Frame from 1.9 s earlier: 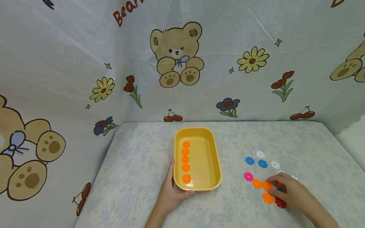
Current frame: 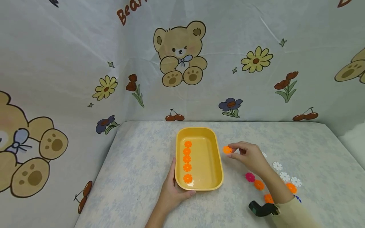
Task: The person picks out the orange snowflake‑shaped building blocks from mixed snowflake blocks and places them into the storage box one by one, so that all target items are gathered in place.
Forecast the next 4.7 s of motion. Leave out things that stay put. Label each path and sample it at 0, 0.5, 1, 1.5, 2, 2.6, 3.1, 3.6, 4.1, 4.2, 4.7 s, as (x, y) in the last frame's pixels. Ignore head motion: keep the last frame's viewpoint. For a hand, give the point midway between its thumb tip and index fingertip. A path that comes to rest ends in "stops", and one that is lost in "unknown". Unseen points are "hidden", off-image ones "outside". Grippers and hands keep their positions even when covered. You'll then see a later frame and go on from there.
orange snowflake block: (228, 150) (207, 141) (201, 143) stops
orange snowflake block: hidden (280, 183) (280, 183) (280, 183) (280, 183) (280, 183) (280, 183) (279, 183) (278, 185) (278, 185) (264, 173)
right hand: (231, 153) (210, 143) (202, 144) (202, 147) (201, 143) (252, 152) (282, 184) (278, 188) (277, 188) (278, 189) (264, 177)

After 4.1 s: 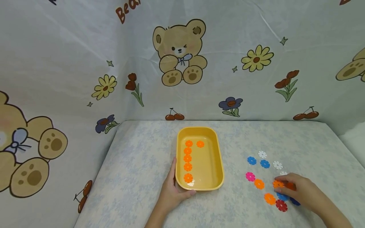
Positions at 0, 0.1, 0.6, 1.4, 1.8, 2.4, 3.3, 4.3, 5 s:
orange snowflake block: (278, 184) (278, 184) (265, 173) (214, 149) (201, 148) (199, 151) stops
right hand: (278, 188) (278, 189) (264, 177) (214, 152) (203, 151) (202, 155) (204, 156) (271, 166) (292, 191)

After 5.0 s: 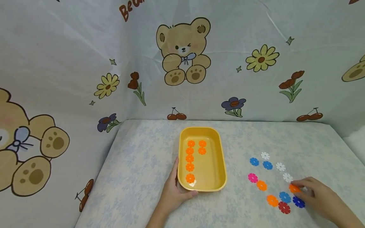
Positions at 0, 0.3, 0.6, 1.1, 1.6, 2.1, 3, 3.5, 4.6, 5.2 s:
orange snowflake block: (294, 188) (291, 187) (286, 184) (287, 187) (286, 187) (282, 185) (232, 159) (210, 156) (202, 160) (203, 160)
right hand: (295, 193) (291, 190) (285, 189) (287, 190) (285, 190) (282, 188) (234, 162) (211, 159) (204, 164) (245, 154)

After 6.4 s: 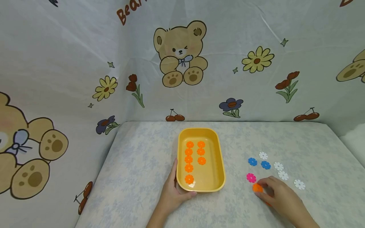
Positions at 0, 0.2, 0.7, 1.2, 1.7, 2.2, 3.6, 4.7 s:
orange snowflake block: (257, 187) (257, 188) (256, 190) (233, 168) (207, 167) (202, 171) stops
right hand: (259, 192) (258, 192) (257, 193) (235, 171) (208, 170) (203, 174) (265, 190) (268, 206)

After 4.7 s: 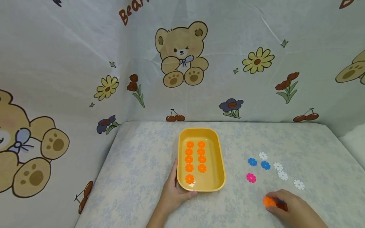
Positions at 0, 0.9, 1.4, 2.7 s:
orange snowflake block: (269, 202) (267, 205) (239, 181) (205, 181)
right hand: (268, 206) (266, 209) (239, 183) (207, 182)

